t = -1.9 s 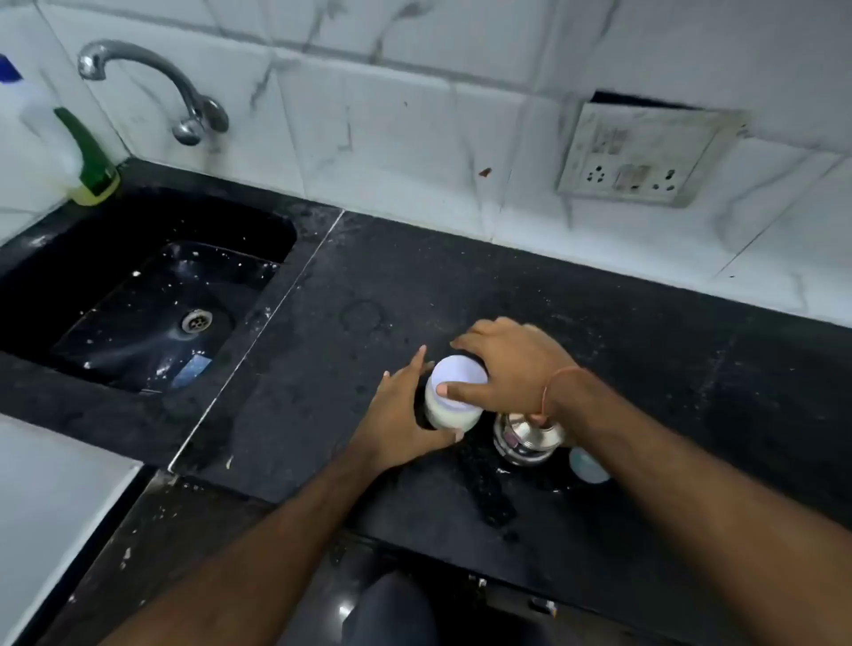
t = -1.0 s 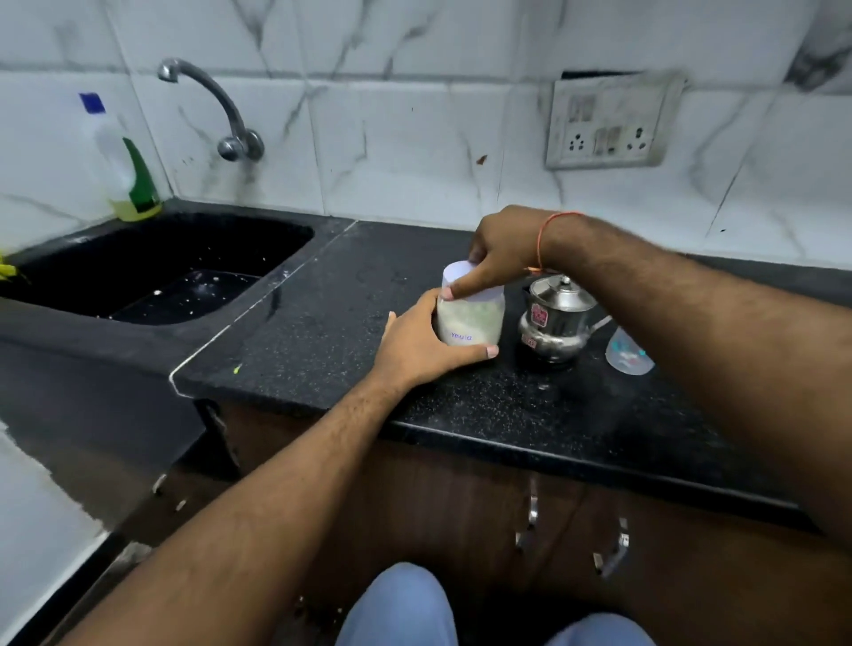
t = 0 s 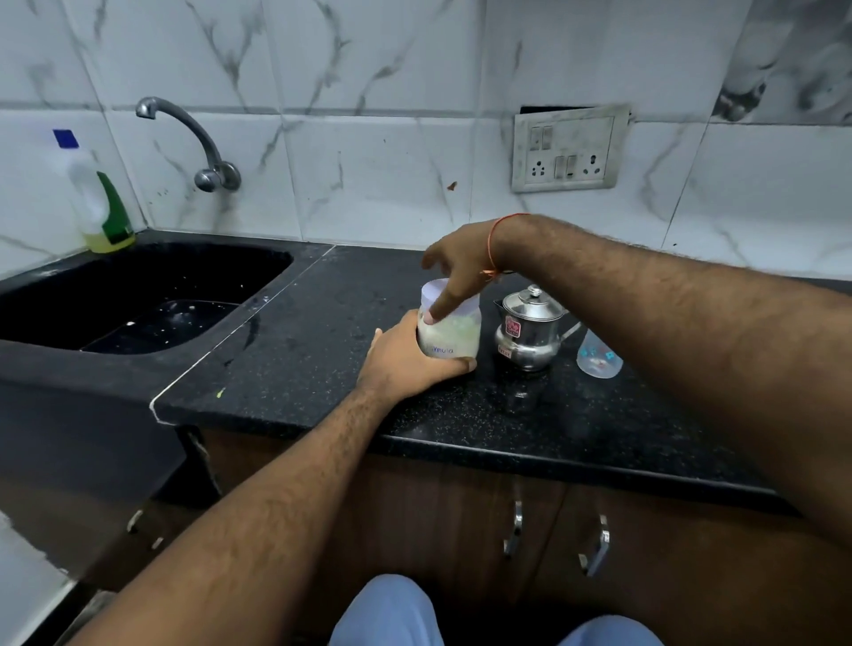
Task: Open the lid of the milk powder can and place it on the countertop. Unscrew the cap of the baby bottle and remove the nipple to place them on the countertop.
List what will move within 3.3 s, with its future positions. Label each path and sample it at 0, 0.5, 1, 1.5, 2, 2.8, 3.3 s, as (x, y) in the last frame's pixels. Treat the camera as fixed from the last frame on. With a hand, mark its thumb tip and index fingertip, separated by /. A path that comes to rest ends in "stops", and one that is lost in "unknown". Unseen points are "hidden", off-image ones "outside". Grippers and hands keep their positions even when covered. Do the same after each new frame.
round white jar lid: (443, 293) (443, 293) (458, 247) (703, 365) (703, 381) (695, 381) (695, 381)
clear baby bottle: (599, 357) (599, 357) (599, 357) (599, 357) (599, 357) (543, 385) (532, 386)
blue bottle cap with nipple and clear cover: hidden hidden (621, 301) (621, 301) (621, 301) (561, 333) (534, 336)
left hand: (475, 356)/(437, 323) (475, 357)/(437, 322) (474, 359)/(436, 318) (474, 359)/(438, 316) (478, 356)/(436, 308) (582, 399)/(557, 352) (564, 399)/(541, 377)
right hand: (431, 322)/(431, 276) (444, 319)/(423, 283) (458, 270)/(430, 230) (697, 390)/(718, 344) (661, 368)/(690, 322) (542, 348)/(554, 328) (531, 370)/(550, 348)

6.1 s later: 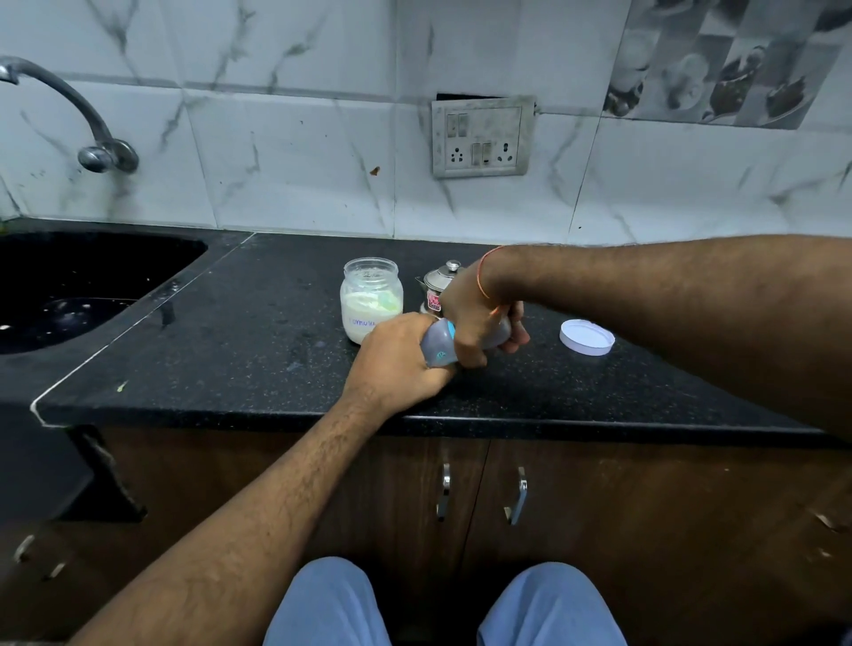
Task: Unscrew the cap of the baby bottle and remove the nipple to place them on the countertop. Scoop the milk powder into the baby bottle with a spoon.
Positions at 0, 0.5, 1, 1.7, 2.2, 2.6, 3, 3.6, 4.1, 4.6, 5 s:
clear baby bottle: (437, 346) (424, 333) (417, 336) (419, 333) (421, 331) (420, 328) (428, 325) (430, 338) stops
blue bottle cap with nipple and clear cover: (490, 332) (443, 315) (439, 298) (441, 295) (438, 293) (450, 284) (540, 294) (534, 317) stops
left hand: (454, 362)/(436, 343) (443, 357)/(432, 346) (438, 358)/(429, 343) (444, 352)/(431, 335) (448, 353)/(435, 334) (450, 346)/(436, 331) (447, 347)/(442, 319) (456, 356)/(434, 310) (371, 285)/(379, 281) (395, 334)/(355, 282) (386, 334)/(353, 274)
right hand: (477, 351)/(493, 344) (456, 336)/(441, 302) (443, 329)/(414, 301) (450, 338)/(419, 291) (424, 312)/(435, 290) (446, 314)/(436, 285) (529, 300)/(525, 262) (523, 322)/(530, 289) (510, 277)/(520, 245) (376, 248)/(379, 252) (368, 292)/(348, 281)

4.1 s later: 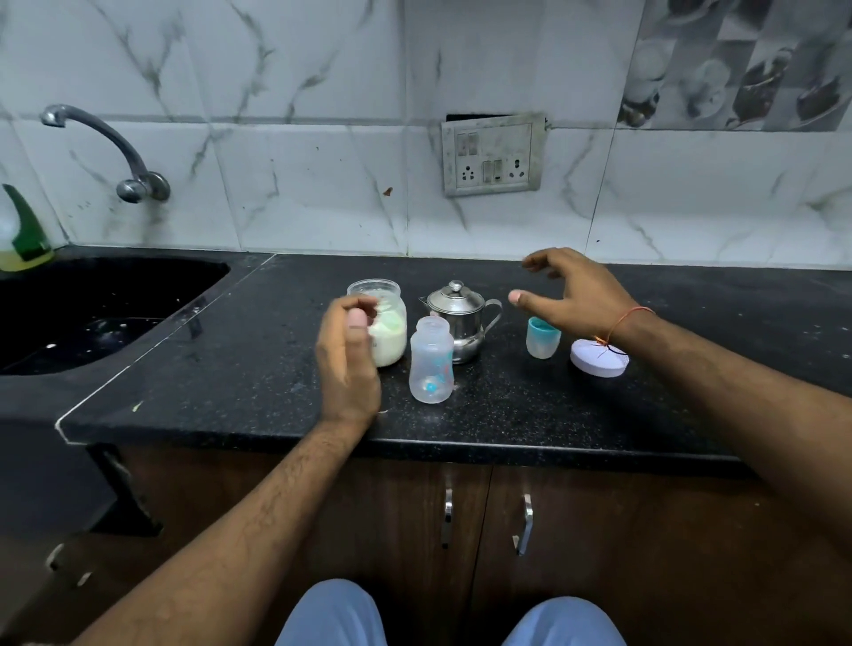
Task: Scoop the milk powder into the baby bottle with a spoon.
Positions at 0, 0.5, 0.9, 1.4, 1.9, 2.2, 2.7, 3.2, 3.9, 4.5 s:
clear milk powder jar: (382, 325) (373, 320) (368, 325) (363, 315) (362, 315) (365, 314) (363, 314) (364, 315) (356, 322) (352, 322)
small light green scoop: hidden hidden (372, 306) (371, 295) (370, 296) (374, 291) (388, 278) (388, 278) (446, 253) (479, 279)
left hand: (365, 310)/(376, 305) (397, 355)/(359, 303) (388, 356)/(356, 296) (380, 349)/(348, 290) (383, 347)/(348, 285) (383, 347)/(350, 284) (385, 345)/(352, 287) (385, 347)/(354, 288) (376, 349)/(344, 305) (434, 360)/(407, 312)
right hand: (511, 298)/(523, 265) (375, 271)/(380, 275) (369, 314)/(351, 303) (361, 284)/(375, 275) (370, 290)/(383, 291) (371, 268)/(381, 279) (393, 249)/(398, 261) (396, 249)/(400, 263) (472, 234)/(470, 248) (501, 253)/(499, 275)

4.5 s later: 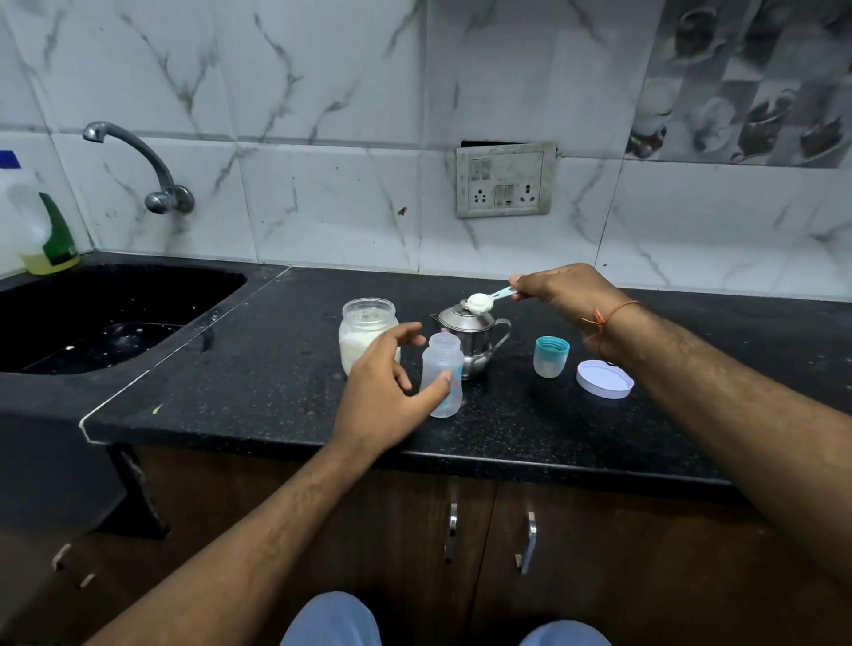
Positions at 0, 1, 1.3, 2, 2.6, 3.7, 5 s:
small light green scoop: (490, 298) (458, 327) (444, 325) (441, 329) (447, 332) (420, 278) (387, 309)
left hand: (444, 375)/(420, 327) (454, 385)/(438, 353) (452, 382)/(435, 351) (448, 380)/(431, 347) (449, 382)/(433, 348) (403, 368)/(349, 315) (401, 359)/(350, 295)
right hand: (512, 275)/(510, 296) (464, 300)/(478, 321) (437, 303)/(456, 315) (437, 311)/(448, 314) (450, 306)/(457, 316) (437, 251)/(442, 268) (380, 291)/(389, 306)

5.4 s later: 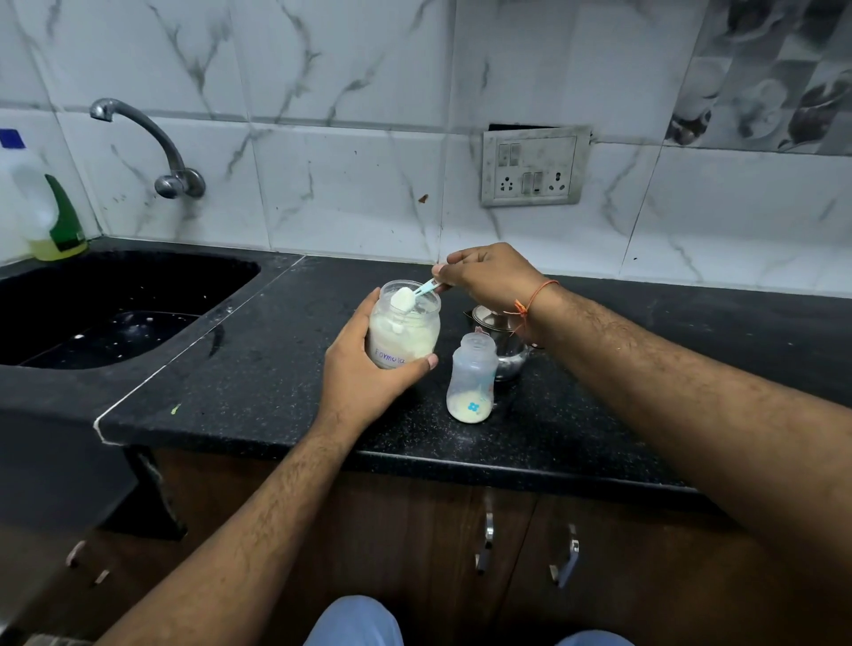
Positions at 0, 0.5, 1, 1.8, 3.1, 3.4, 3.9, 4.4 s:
small light green scoop: (415, 293) (434, 294) (431, 284) (507, 301) (481, 326) (477, 334) (483, 337) (486, 332)
left hand: (437, 359)/(384, 290) (438, 360)/(391, 292) (434, 363)/(393, 299) (453, 366)/(412, 314) (489, 382)/(466, 349) stops
right hand: (434, 268)/(441, 289) (448, 264)/(446, 282) (452, 262)/(453, 281) (534, 279)/(528, 292) (472, 317)/(489, 329) (469, 326)/(478, 329) (482, 309)/(486, 315) (493, 300)/(496, 311)

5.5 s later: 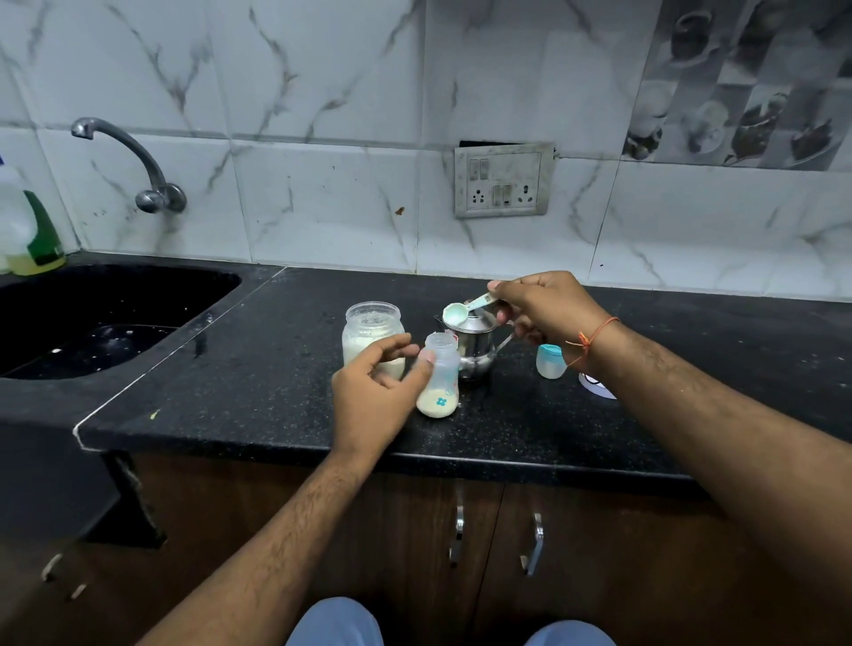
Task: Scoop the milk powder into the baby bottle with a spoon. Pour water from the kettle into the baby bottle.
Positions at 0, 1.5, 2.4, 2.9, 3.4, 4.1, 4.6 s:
small light green scoop: (467, 308) (378, 312) stops
small steel kettle: (473, 344) (473, 344) (473, 344) (473, 343) (502, 334) (482, 334) (484, 326)
left hand: (425, 353)/(407, 338) (385, 356)/(338, 308) (442, 418)/(441, 386) (451, 420)/(444, 382) stops
right hand: (492, 284)/(493, 307) (453, 268)/(455, 268) (494, 314)/(492, 336) (503, 317)/(507, 345) (534, 285)/(544, 313) (497, 277)/(529, 308) (487, 271)/(528, 298)

